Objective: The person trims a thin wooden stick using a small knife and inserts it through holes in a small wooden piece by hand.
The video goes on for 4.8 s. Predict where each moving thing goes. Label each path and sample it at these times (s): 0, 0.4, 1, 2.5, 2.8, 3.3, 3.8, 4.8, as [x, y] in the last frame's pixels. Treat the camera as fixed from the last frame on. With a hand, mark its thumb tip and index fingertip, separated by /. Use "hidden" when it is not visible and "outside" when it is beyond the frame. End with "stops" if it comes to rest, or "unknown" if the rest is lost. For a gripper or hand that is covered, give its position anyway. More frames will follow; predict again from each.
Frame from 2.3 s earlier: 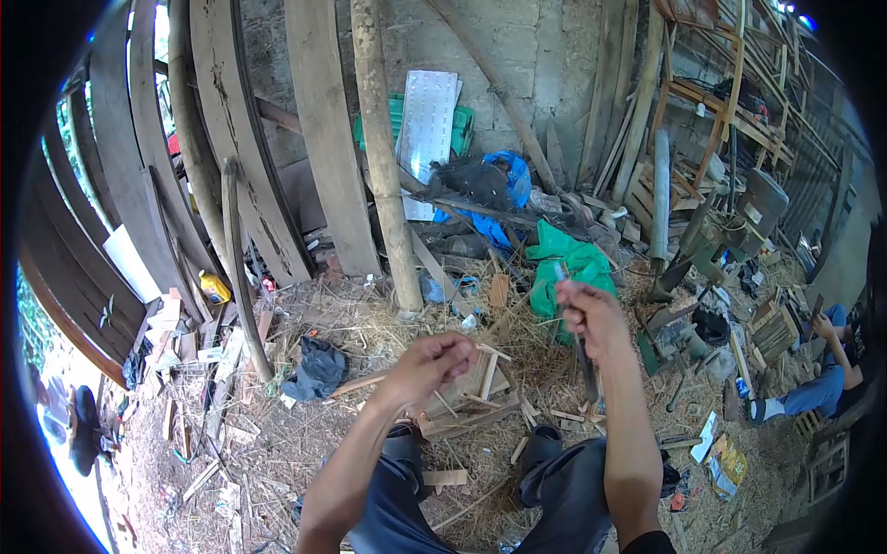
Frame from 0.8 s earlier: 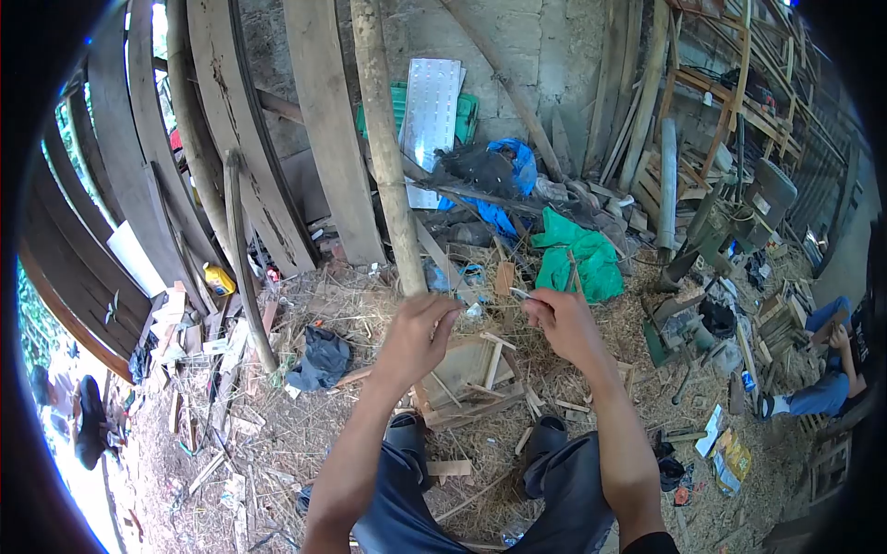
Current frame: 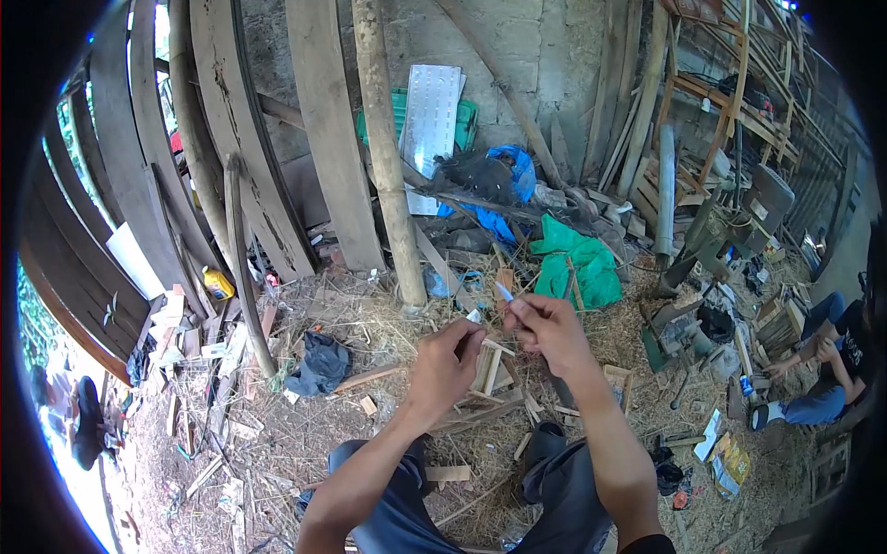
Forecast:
small knife with dark handle: [536, 339] [543, 339] [557, 333] [596, 324] [545, 333] [581, 325] [550, 334] [593, 322]
left hand: [478, 336]/[478, 333] [478, 342]/[480, 334] [480, 338]/[478, 336] [465, 331]/[466, 330] [477, 334]/[478, 331] [462, 338]/[465, 336] [477, 339]/[480, 336] [478, 345]/[481, 355]
right hand: [513, 307]/[500, 308] [530, 296]/[515, 301] [541, 290]/[529, 294] [585, 271]/[574, 268] [525, 299]/[513, 299] [565, 283]/[552, 279] [532, 294]/[521, 297] [584, 270]/[573, 270]

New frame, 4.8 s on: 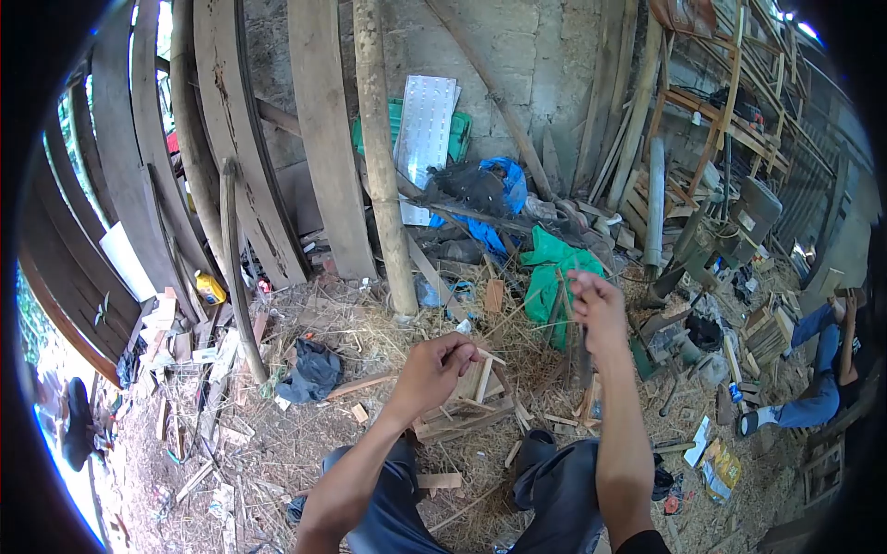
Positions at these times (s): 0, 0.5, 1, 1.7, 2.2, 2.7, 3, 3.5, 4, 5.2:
small knife with dark handle: [583, 330] [540, 339] [541, 347] [549, 344] [561, 336] [562, 334] [542, 344] [511, 369] [530, 338] [540, 340]
thin wooden stick: [513, 334] [513, 328] [512, 333] [508, 331] [505, 328] [494, 317] [477, 314] [461, 330] [497, 332] [516, 320]
left hand: [473, 352]/[475, 361] [475, 344]/[473, 342] [469, 345]/[470, 346] [468, 346]/[469, 346] [466, 346]/[466, 348] [453, 330]/[451, 327] [429, 307]/[424, 293] [441, 307]/[432, 294] [485, 341]/[484, 332] [476, 337]/[480, 325]
right hand: [575, 280]/[564, 280] [528, 299]/[516, 306] [524, 310]/[512, 311] [538, 302]/[526, 303] [537, 302]/[536, 311] [533, 306]/[531, 308] [515, 311]/[511, 323] [471, 350]/[467, 360] [517, 303]/[502, 293] [525, 303]/[512, 302]

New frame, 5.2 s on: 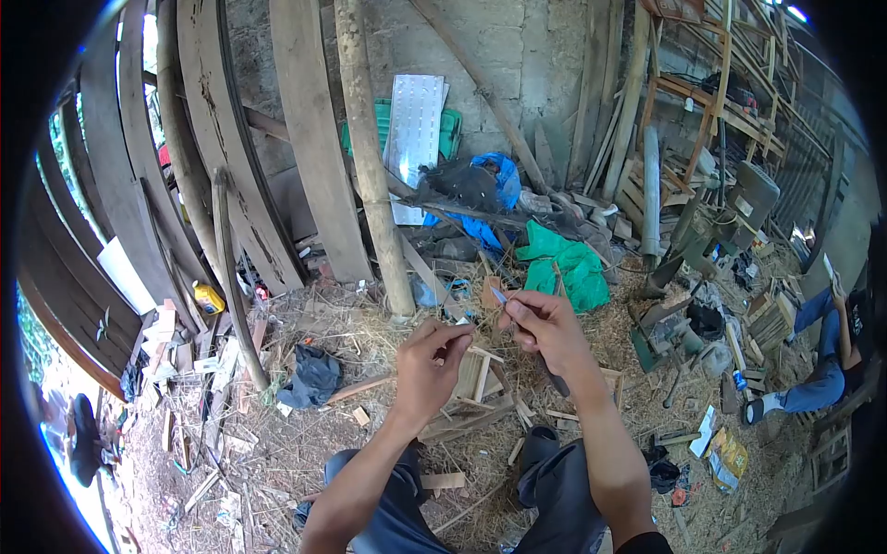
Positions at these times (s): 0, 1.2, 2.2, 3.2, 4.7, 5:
small knife with dark handle: [531, 339] [535, 335] [582, 325] [564, 339] [533, 340] [505, 347]
thin wooden stick: [504, 320] [509, 323] [500, 329] [523, 323] [494, 313] [501, 346]
left hand: [465, 339]/[468, 326] [470, 343]/[473, 335] [453, 341]/[454, 335] [486, 353]/[488, 353] [466, 336]/[467, 332] [487, 349]/[489, 348]
right hand: [514, 302]/[501, 301] [514, 305]/[506, 311] [576, 276]/[567, 274] [548, 299]/[536, 305] [520, 309]/[510, 309] [518, 307]/[505, 306]

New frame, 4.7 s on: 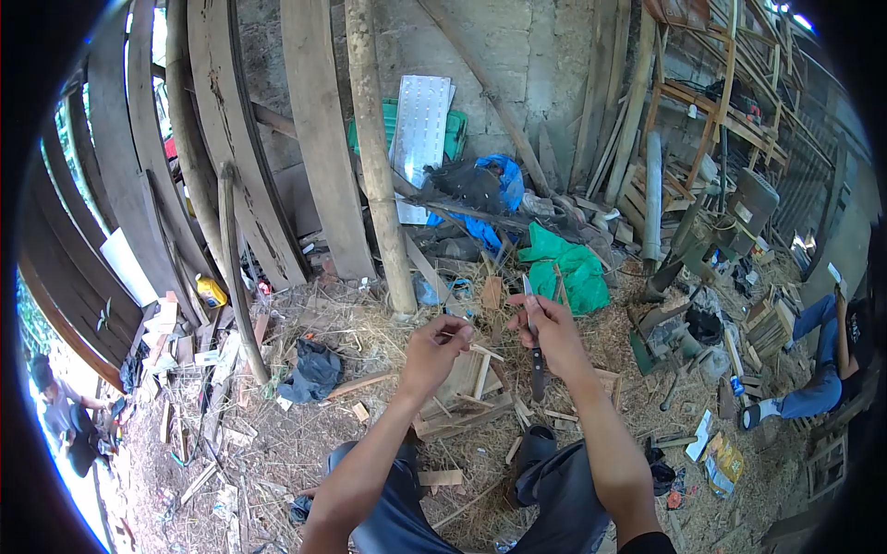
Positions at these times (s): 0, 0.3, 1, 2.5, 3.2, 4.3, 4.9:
small knife with dark handle: [534, 337] [506, 342] [530, 344] [545, 338] [590, 329] [523, 389] [635, 429]
thin wooden stick: [496, 309] [502, 341] [510, 338] [514, 330] [498, 337] [522, 354] [633, 368]
left hand: [468, 331]/[469, 327] [489, 344]/[490, 343] [480, 349]/[483, 348] [477, 354]/[478, 348] [458, 350]/[460, 346] [503, 375]/[499, 376] [625, 391]/[627, 395]
right hand: [522, 306]/[512, 306] [519, 304]/[507, 302] [510, 314]/[499, 318] [528, 304]/[518, 310] [589, 287]/[580, 285] [508, 383]/[512, 373] [632, 397]/[628, 408]

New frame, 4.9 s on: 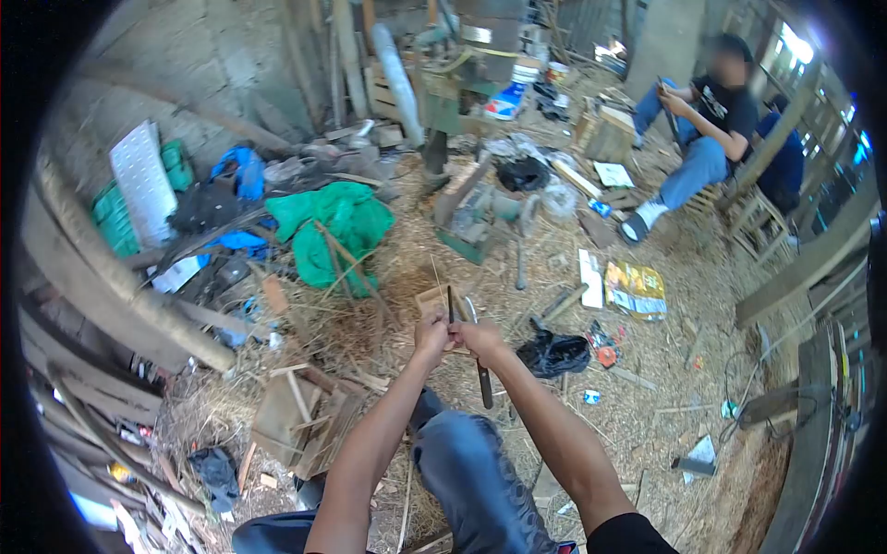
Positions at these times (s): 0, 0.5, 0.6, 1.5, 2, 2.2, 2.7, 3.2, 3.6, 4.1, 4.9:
small knife with dark handle: [480, 353] [500, 323] [465, 308] [278, 332] [263, 325] [241, 368] [218, 390] [241, 347] [255, 328] [251, 324] [273, 365]
thin wooden stick: [438, 284] [463, 259] [429, 256] [239, 330] [254, 362] [224, 361] [219, 374] [219, 366] [218, 367] [215, 373] [236, 387]
left hand: [445, 313]/[452, 315] [464, 288]/[465, 289] [429, 294]/[430, 292] [222, 331]/[227, 329] [239, 398]/[240, 391] [215, 387]/[219, 384] [201, 389]/[208, 384] [197, 392]/[197, 387] [197, 399]/[198, 395] [194, 399]/[193, 395] [207, 391]/[206, 387]
right hand: [448, 323]/[455, 335] [501, 297]/[508, 289] [463, 291]/[461, 280] [256, 338]/[262, 330] [234, 300]/[240, 304] [208, 361]/[222, 361] [196, 385]/[191, 374] [212, 327]/[212, 329] [223, 300]/[225, 304] [221, 296]/[222, 300] [266, 383]/[277, 383]

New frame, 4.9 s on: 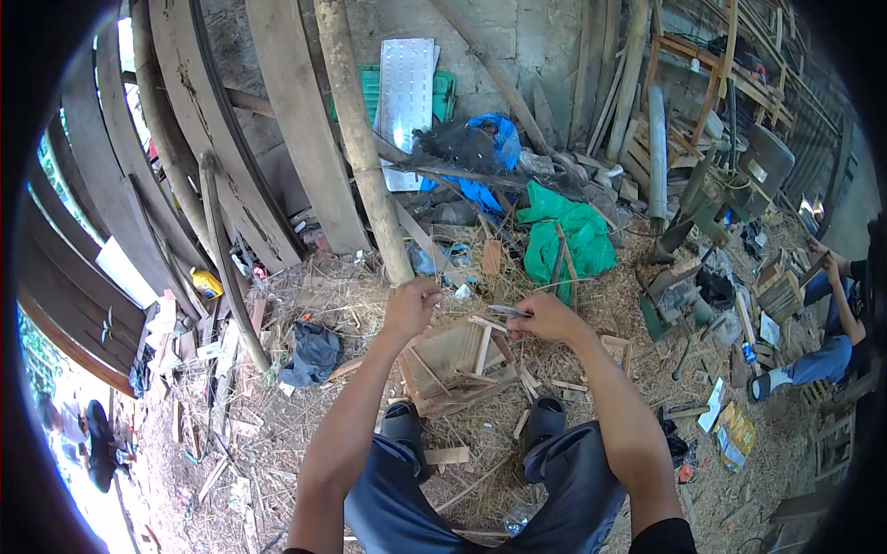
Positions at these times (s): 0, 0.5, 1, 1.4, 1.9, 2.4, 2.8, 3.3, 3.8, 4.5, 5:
small knife with dark handle: [531, 317] [575, 308] [571, 288] [524, 325] [526, 340] [523, 340] [516, 336] [516, 325] [523, 305] [529, 307] [531, 296]
thin wooden stick: [478, 312] [566, 300] [550, 274] [536, 267] [541, 272] [540, 279] [540, 287] [537, 271] [526, 283] [537, 288] [507, 299]
small wooden frame piece with holes: [482, 349] [484, 349] [475, 309] [434, 343] [434, 346] [433, 347] [427, 346] [430, 347] [459, 330] [455, 345] [461, 353]
left hand: [440, 296]/[440, 292] [476, 331]/[468, 329] [472, 300]/[473, 299] [434, 345]/[440, 316] [458, 359]/[444, 336] [462, 359]/[444, 339] [457, 358]/[441, 340] [460, 355]/[445, 336] [454, 293]/[459, 298] [435, 330]/[436, 336] [471, 324]/[470, 318]
right hand: [514, 326]/[521, 332] [556, 303]/[561, 306] [550, 264]/[549, 271] [491, 316]/[487, 312] [488, 314]/[486, 305] [483, 317]/[484, 306] [477, 322]/[476, 308] [475, 319]/[476, 315] [497, 282]/[497, 287] [503, 305]/[504, 301] [492, 304]/[496, 300]

